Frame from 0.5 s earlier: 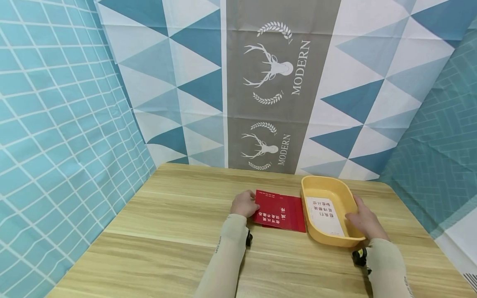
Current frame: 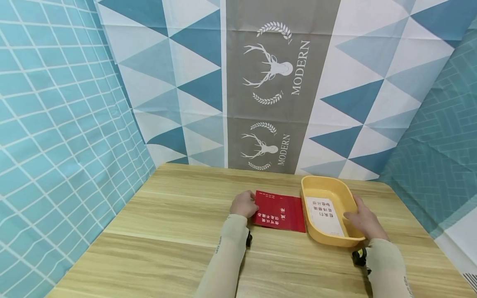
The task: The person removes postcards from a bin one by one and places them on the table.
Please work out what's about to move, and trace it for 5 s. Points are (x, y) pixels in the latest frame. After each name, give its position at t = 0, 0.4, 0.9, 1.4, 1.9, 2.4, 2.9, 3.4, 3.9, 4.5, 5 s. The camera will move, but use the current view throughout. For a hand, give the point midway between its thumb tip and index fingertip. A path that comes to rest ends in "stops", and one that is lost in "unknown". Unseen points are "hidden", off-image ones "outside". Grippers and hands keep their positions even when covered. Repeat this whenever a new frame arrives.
left hand: (253, 204) (252, 205) (251, 205) (251, 207) (252, 205) (253, 204) (253, 204) (253, 204) (253, 204) (296, 205) (332, 224)

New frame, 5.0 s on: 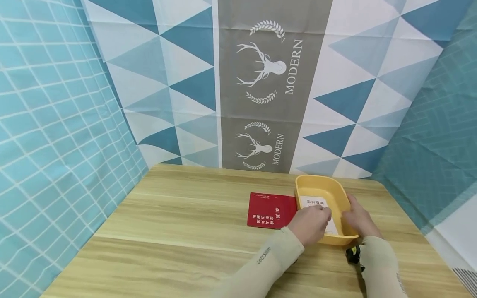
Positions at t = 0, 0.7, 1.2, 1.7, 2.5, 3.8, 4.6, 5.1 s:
white postcard with bold red text: (315, 204) (315, 204) (312, 204) (313, 204) (317, 205) (304, 194) (252, 165) (249, 181)
left hand: (326, 223) (324, 226) (327, 226) (325, 220) (328, 218) (291, 195) (243, 167) (240, 179)

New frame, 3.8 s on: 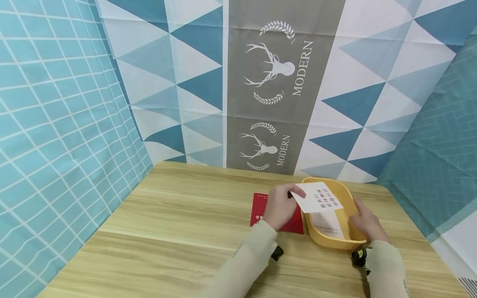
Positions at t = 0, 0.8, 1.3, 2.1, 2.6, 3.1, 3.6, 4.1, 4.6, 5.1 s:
white postcard with bold red text: (317, 197) (261, 165) (258, 180) (256, 205) (257, 207) stops
left hand: (296, 197) (249, 167) (246, 180) (244, 201) (245, 201) (241, 198) (238, 204) (239, 205) (241, 207) (240, 209)

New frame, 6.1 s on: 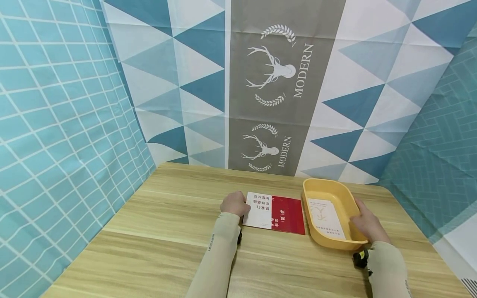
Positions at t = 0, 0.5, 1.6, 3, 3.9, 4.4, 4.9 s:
white postcard with gold character: (325, 219) (325, 219) (325, 219) (325, 219) (324, 206) (328, 208) (334, 210)
left hand: (243, 210) (242, 208) (263, 200) (331, 231) (332, 229) (333, 230) (333, 219)

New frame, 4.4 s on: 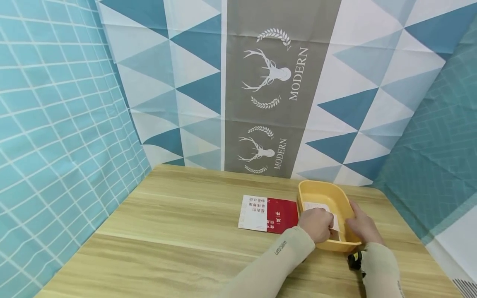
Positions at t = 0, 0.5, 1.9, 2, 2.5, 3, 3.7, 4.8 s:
white postcard with gold character: (323, 209) (330, 210) (251, 189) (248, 191) (245, 203) (247, 207) stops
left hand: (328, 231) (328, 220) (237, 184) (237, 187) (234, 199) (234, 199) (233, 202) (232, 203)

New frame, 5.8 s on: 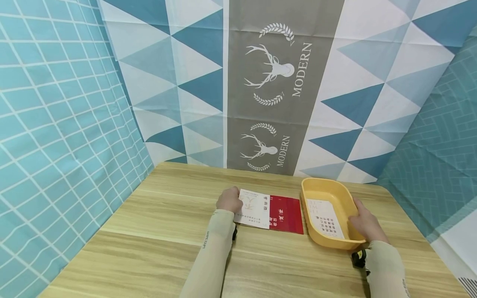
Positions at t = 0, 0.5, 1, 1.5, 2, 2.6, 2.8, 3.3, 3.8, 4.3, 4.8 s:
white postcard with rows of small text: (324, 219) (324, 219) (324, 219) (324, 219) (324, 219) (324, 219) (324, 219) (324, 219) (325, 209) (317, 206) (326, 209)
left hand: (234, 200) (233, 201) (233, 201) (233, 203) (250, 193) (336, 236) (330, 227) (327, 230) (328, 231) (327, 227) (328, 218)

